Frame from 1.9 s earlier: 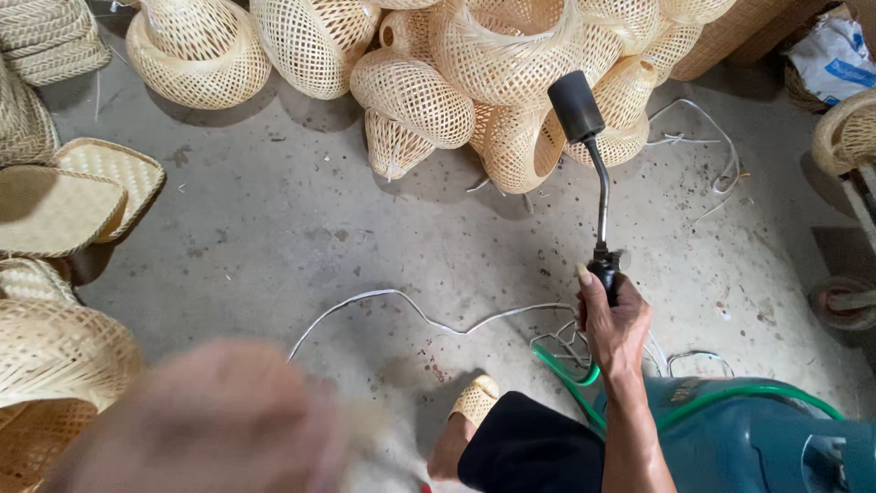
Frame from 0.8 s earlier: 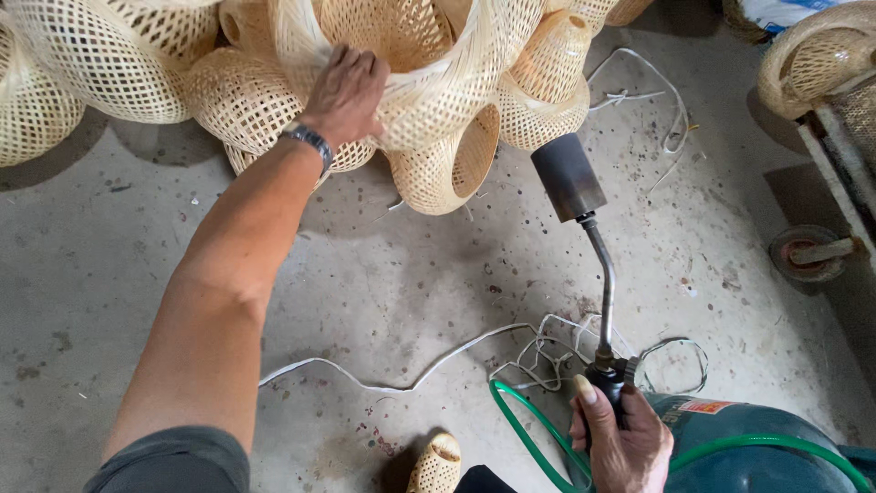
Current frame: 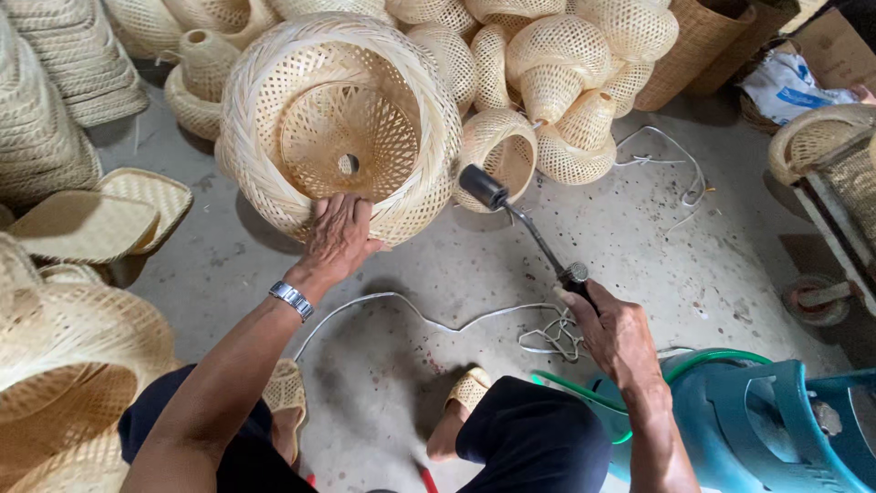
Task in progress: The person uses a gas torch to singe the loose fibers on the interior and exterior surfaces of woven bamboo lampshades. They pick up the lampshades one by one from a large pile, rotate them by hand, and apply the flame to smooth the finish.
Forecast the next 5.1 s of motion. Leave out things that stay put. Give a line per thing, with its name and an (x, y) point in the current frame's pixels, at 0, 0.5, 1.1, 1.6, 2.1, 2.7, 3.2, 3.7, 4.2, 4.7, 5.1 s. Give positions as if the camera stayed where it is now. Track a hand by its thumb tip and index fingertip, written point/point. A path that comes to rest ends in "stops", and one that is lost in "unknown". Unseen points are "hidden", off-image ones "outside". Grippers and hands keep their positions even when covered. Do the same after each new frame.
gas torch with black nozzle: (534, 233) (538, 253) (556, 306) (583, 302) (612, 304) (566, 337) (494, 362) (473, 345) (545, 283) (468, 290) (462, 261)
large woven bamboo lampshade: (339, 130) (268, 155) (203, 340) (180, 416) (197, 327) (158, 221) (97, 233) (112, 240) outside outside outside
left hand: (379, 247)/(369, 211) (325, 280)/(290, 231) (40, 284)/(99, 285) outside/(20, 349) (75, 342)/(130, 324) (70, 326)/(133, 272) outside/(39, 238) outside/(10, 256) outside (97, 333)/(38, 359) (131, 365)/(77, 393)
right hand: (566, 299)/(576, 301) (580, 342)/(590, 344) (661, 394)/(666, 417) (700, 373)/(719, 407) (710, 382)/(705, 415) (651, 402)/(653, 430) (582, 414)/(580, 427) (568, 411)/(568, 424) (576, 375)/(563, 389) (531, 395)/(539, 394) (529, 352)/(544, 362)

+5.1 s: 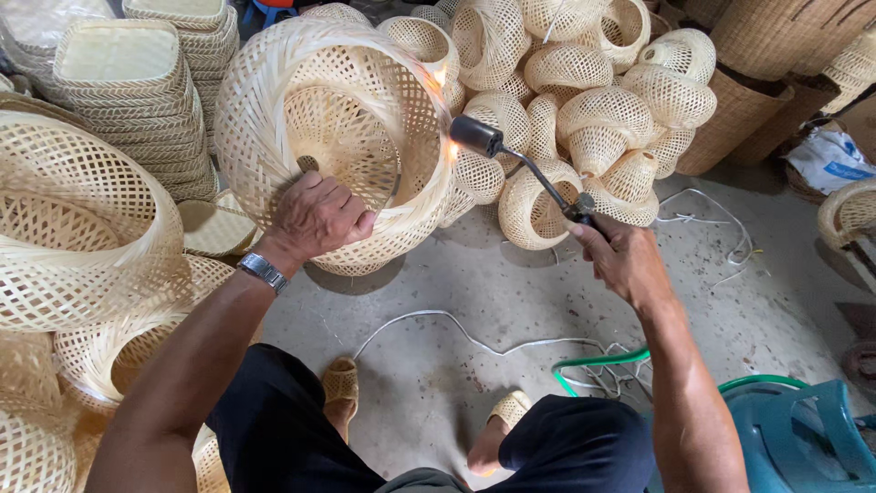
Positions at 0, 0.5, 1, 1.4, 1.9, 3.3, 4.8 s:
gas torch with black nozzle: (539, 175) (531, 141) (528, 120) (489, 114) (538, 129) (476, 206) (507, 237)
large woven bamboo lampshade: (337, 144) (339, 158) (353, 179) (370, 197) (389, 206) (461, 295) (359, 211)
left hand: (367, 209)/(345, 215) (373, 234)/(347, 234) (382, 254)/(357, 250) (397, 271)/(378, 260) (432, 272)/(408, 271) (400, 270)/(372, 230) (325, 271)/(311, 274)
right hand: (573, 224)/(582, 244) (569, 182)/(578, 204) (563, 159)/(577, 177) (540, 146)/(552, 162) (525, 206)/(562, 220) (520, 257)/(531, 242) (556, 280)/(563, 276)

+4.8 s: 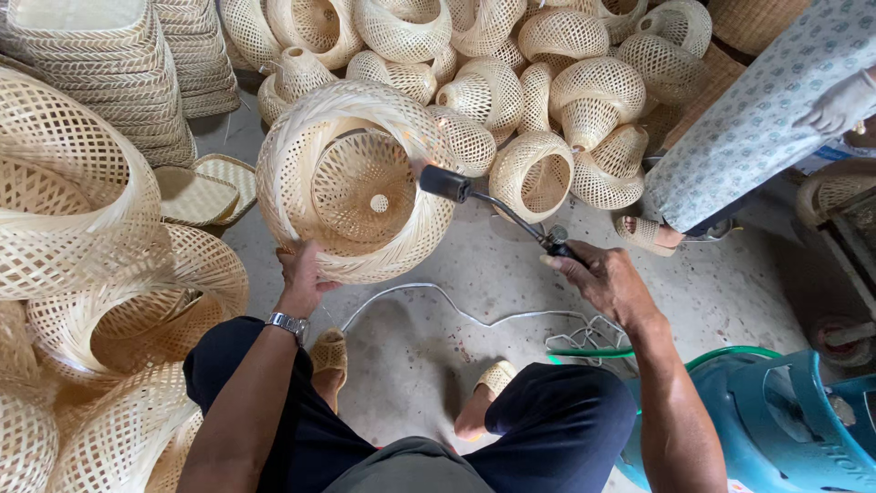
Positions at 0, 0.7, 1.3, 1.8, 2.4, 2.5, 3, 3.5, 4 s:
gas torch with black nozzle: (509, 212) (514, 169) (478, 161) (497, 165) (496, 178) (522, 173) (514, 213) (521, 201) outside
large woven bamboo lampshade: (356, 181) (348, 179) (394, 217) (461, 254) (425, 247) (388, 229) (326, 155) (322, 155) (369, 199)
left hand: (320, 241)/(304, 244) (364, 254)/(344, 264) (418, 285)/(399, 302) (443, 355)/(426, 294) (429, 327)/(433, 294) (410, 307)/(411, 272) (352, 235)/(348, 206) (355, 232)/(350, 202) (404, 260)/(394, 232)
right hand: (557, 258)/(564, 254) (498, 243)/(527, 253) (453, 237)/(507, 217) (515, 232)/(531, 223) (523, 233)/(547, 219) (546, 234)/(565, 224) (544, 264)/(548, 286) (557, 261)/(556, 273) (422, 54)/(447, 80)

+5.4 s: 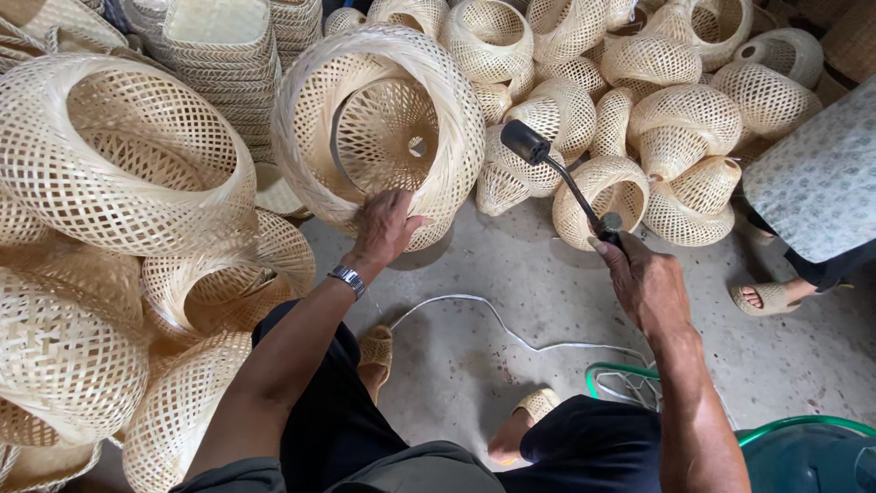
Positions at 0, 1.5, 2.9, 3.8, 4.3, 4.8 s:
gas torch with black nozzle: (571, 183) (521, 127) (551, 218) (544, 239) (543, 215) (540, 194)
large woven bamboo lampshade: (378, 140) (413, 157) (381, 159) (396, 172) (395, 145) (391, 136)
left hand: (426, 222)/(412, 201) (413, 242)/(419, 234) (431, 193)/(405, 177) (356, 143)/(369, 137) (329, 134)/(357, 120) (301, 115)/(332, 107)
right hand: (597, 249)/(606, 249) (558, 185)/(575, 182) (581, 278)/(592, 267) (575, 301)/(585, 302) (577, 273)/(586, 291) (589, 252)/(589, 253)

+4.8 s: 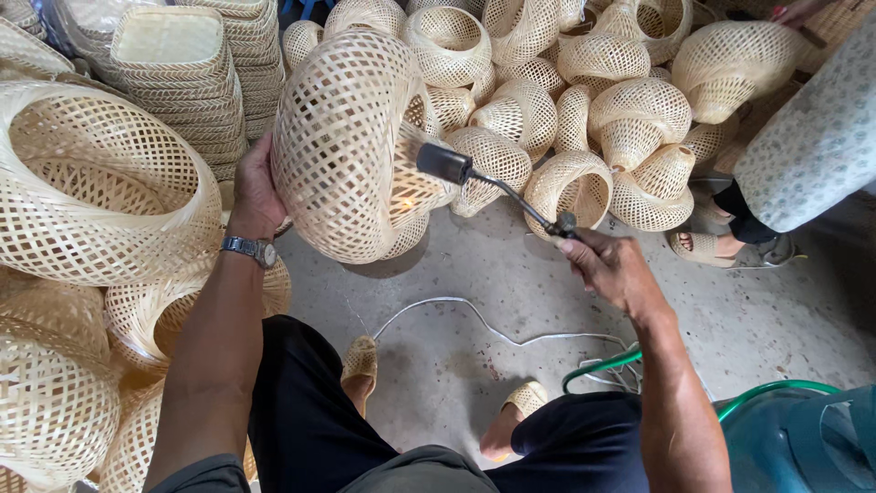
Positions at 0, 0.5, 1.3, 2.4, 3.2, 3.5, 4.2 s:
gas torch with black nozzle: (511, 192) (539, 222) (517, 221) (551, 233) (589, 194) (583, 203) (613, 161)
large woven bamboo lampshade: (359, 145) (342, 117) (339, 87) (349, 120) (369, 167) (354, 154) (368, 102)
left hand: (265, 129)/(296, 120) (224, 133)/(254, 119) (254, 110)/(286, 85) (226, 132)/(259, 111) (259, 123)/(284, 128) (231, 124)/(268, 129) (226, 98)/(258, 108)
right hand: (562, 244)/(563, 245) (584, 264)/(580, 274) (555, 285)/(562, 303) (590, 272)/(584, 293) (640, 233)/(634, 260) (629, 244)/(621, 266) (654, 214)/(643, 244)

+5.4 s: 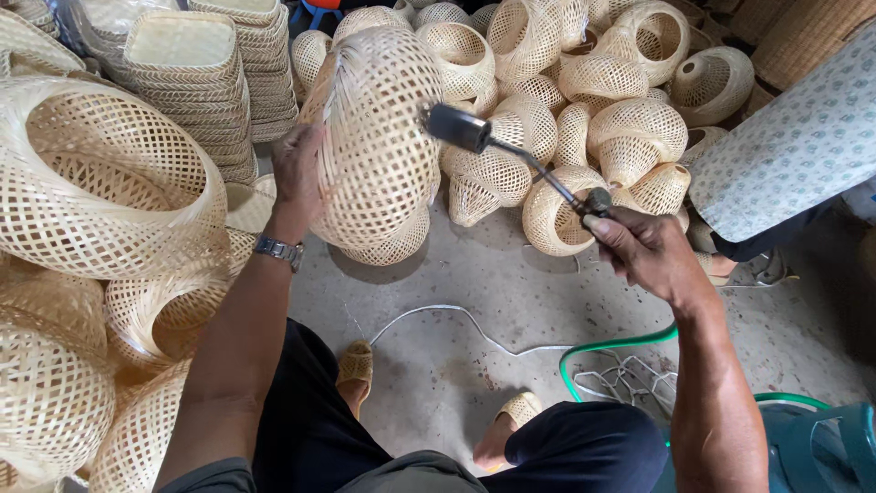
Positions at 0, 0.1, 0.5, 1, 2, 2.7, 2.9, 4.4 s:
gas torch with black nozzle: (534, 164) (509, 189) (497, 266) (562, 209) (540, 175) (515, 114) (519, 127) (594, 194)
large woven bamboo lampshade: (370, 134) (367, 132) (345, 119) (353, 122) (351, 154) (407, 211) (436, 236) (430, 248)
left hand: (312, 125)/(324, 138) (307, 120)/(324, 120) (261, 94)/(289, 77) (227, 109)/(248, 97) (407, 251)/(400, 232) (479, 298)/(474, 288) (497, 301)/(481, 273) (394, 288)/(399, 294)
right hand: (594, 222)/(593, 241) (578, 239)/(580, 258) (542, 301)/(545, 320) (599, 253)/(590, 271) (558, 239)/(566, 258) (500, 199)/(541, 179) (520, 214)/(550, 197) (600, 266)/(621, 271)

